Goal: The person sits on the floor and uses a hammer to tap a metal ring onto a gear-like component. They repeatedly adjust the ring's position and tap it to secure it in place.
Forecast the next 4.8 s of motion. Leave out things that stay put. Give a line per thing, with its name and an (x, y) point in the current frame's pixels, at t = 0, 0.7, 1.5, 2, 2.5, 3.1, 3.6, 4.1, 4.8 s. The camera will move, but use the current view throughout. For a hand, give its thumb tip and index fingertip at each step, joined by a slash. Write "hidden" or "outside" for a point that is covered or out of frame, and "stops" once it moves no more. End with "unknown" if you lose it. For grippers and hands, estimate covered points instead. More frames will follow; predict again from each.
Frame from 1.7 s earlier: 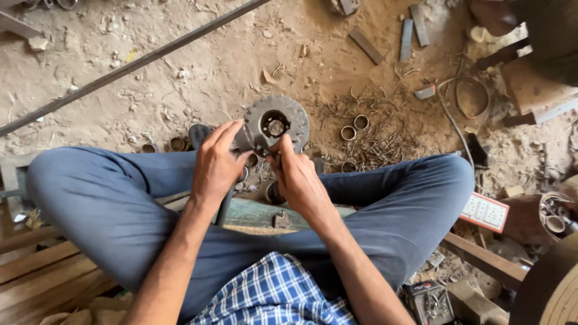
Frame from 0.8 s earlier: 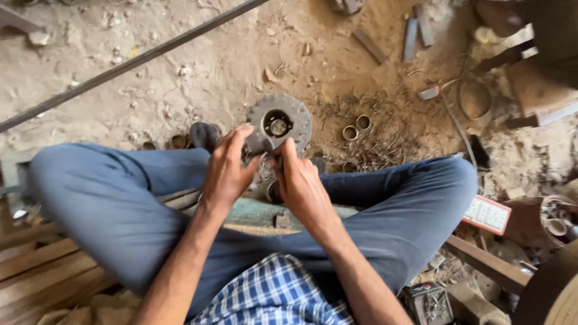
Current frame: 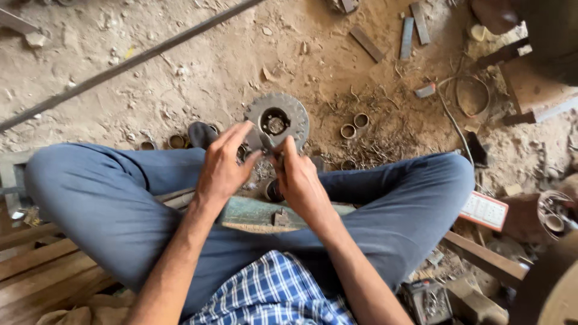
metal ring: (252, 140) (252, 140) (249, 139) (249, 139) (248, 143) (248, 142) (247, 149) (236, 143) (253, 137)
flat metal scraper tool: (273, 151) (273, 152) (270, 147) (273, 150) (279, 148) (267, 148) (271, 152) (261, 149) (278, 146)
left hand: (259, 153)/(248, 121) (259, 152)/(247, 123) (259, 153)/(248, 122) (258, 152)/(244, 123) (258, 154)/(243, 125) (256, 155)/(244, 124) (255, 159)/(243, 128) (243, 157)/(232, 128) (259, 150)/(250, 118)
right hand: (274, 161)/(280, 149) (272, 161)/(285, 154) (273, 159)/(283, 151) (274, 158)/(282, 150) (283, 161)/(290, 153) (266, 160)/(276, 156) (273, 167)/(277, 161) (262, 166)/(273, 163) (282, 161)/(289, 154)

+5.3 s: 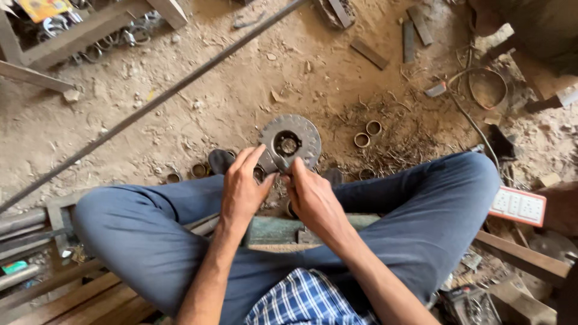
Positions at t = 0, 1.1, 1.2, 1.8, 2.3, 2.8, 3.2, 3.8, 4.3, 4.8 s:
metal ring: (266, 163) (263, 162) (264, 165) (259, 162) (259, 161) (255, 161) (262, 165) (260, 173) (260, 175) (263, 171)
flat metal scraper tool: (286, 170) (292, 170) (289, 173) (295, 162) (289, 164) (280, 166) (283, 169) (282, 176) stops
left hand: (273, 175)/(260, 145) (273, 173)/(257, 146) (274, 173)/(259, 147) (270, 171)/(252, 144) (269, 170)/(251, 145) (270, 171)/(252, 144) (276, 173)/(254, 145) (269, 182)/(254, 158) (271, 186)/(255, 157) (271, 181)/(255, 153)
right hand: (286, 178)/(295, 173) (291, 180)/(300, 174) (289, 179)/(298, 174) (301, 177)/(308, 171) (293, 178)/(295, 175) (288, 175)/(295, 171) (288, 182)/(290, 178) (289, 193)/(290, 183) stops

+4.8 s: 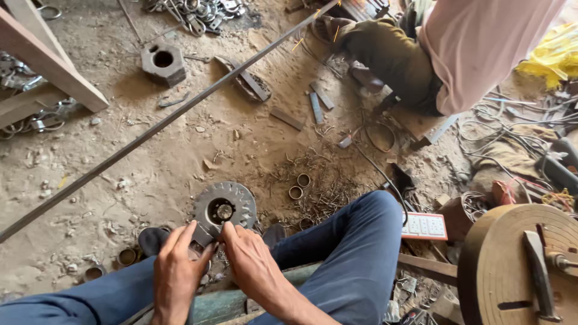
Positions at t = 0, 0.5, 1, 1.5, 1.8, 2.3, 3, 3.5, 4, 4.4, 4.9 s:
right hand: (232, 250)/(231, 241) (229, 250)/(228, 239) (228, 248)/(228, 242) (228, 252)/(224, 243) (224, 250)/(224, 244) (227, 258)/(218, 244) (238, 249)/(237, 239) (230, 247)/(231, 236) stops

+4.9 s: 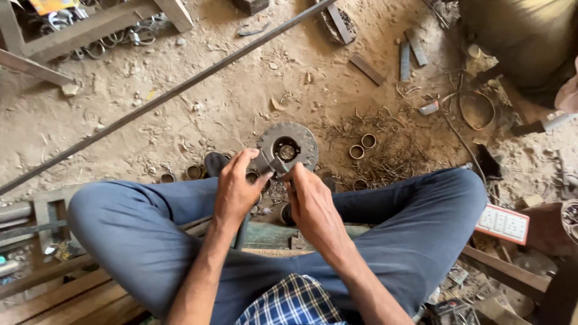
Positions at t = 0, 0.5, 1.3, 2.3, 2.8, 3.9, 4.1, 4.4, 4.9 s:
metal ring: (261, 162) (261, 164) (251, 144) (217, 146) (220, 154) (184, 147) (223, 145) (249, 141) (255, 145)
flat metal scraper tool: (284, 171) (280, 169) (291, 181) hidden hidden hidden hidden hidden hidden
ball-peen hammer: (242, 229) (242, 229) (242, 229) (242, 229) (235, 198) (242, 202) (284, 181) (300, 153) (277, 158)
left hand: (268, 174)/(255, 153) (270, 172)/(257, 147) (263, 152)/(246, 132) (203, 141)/(214, 135) (196, 150)/(220, 148) (193, 161)/(188, 134) (241, 148)/(219, 130) (265, 150)/(245, 131) (267, 154)/(250, 135)
right hand: (283, 183)/(287, 176) (282, 180)/(287, 172) (290, 173)/(303, 176) (250, 245)/(260, 241) (248, 233)/(239, 226) (294, 194)/(291, 177) (324, 191)/(342, 191) (330, 175)/(339, 187) (308, 184)/(324, 188)

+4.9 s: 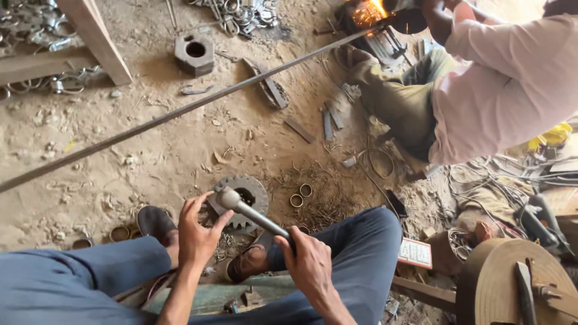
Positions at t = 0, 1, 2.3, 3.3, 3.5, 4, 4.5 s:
ball-peen hammer: (255, 217) (262, 216) (253, 206) (267, 201) (247, 201) (252, 199) (257, 200)
left hand: (231, 212)/(212, 194) (232, 214)/(207, 194) (226, 210)/(205, 188) (227, 209)/(200, 189) (225, 209)/(201, 189) (226, 210)/(200, 190) (226, 210)/(206, 190)
right hand: (277, 238)/(292, 240) (277, 239)/(286, 238) (272, 229)/(282, 233) (275, 228)/(285, 237) (268, 229)/(279, 236) (270, 232)/(286, 241) (268, 231)/(283, 239)

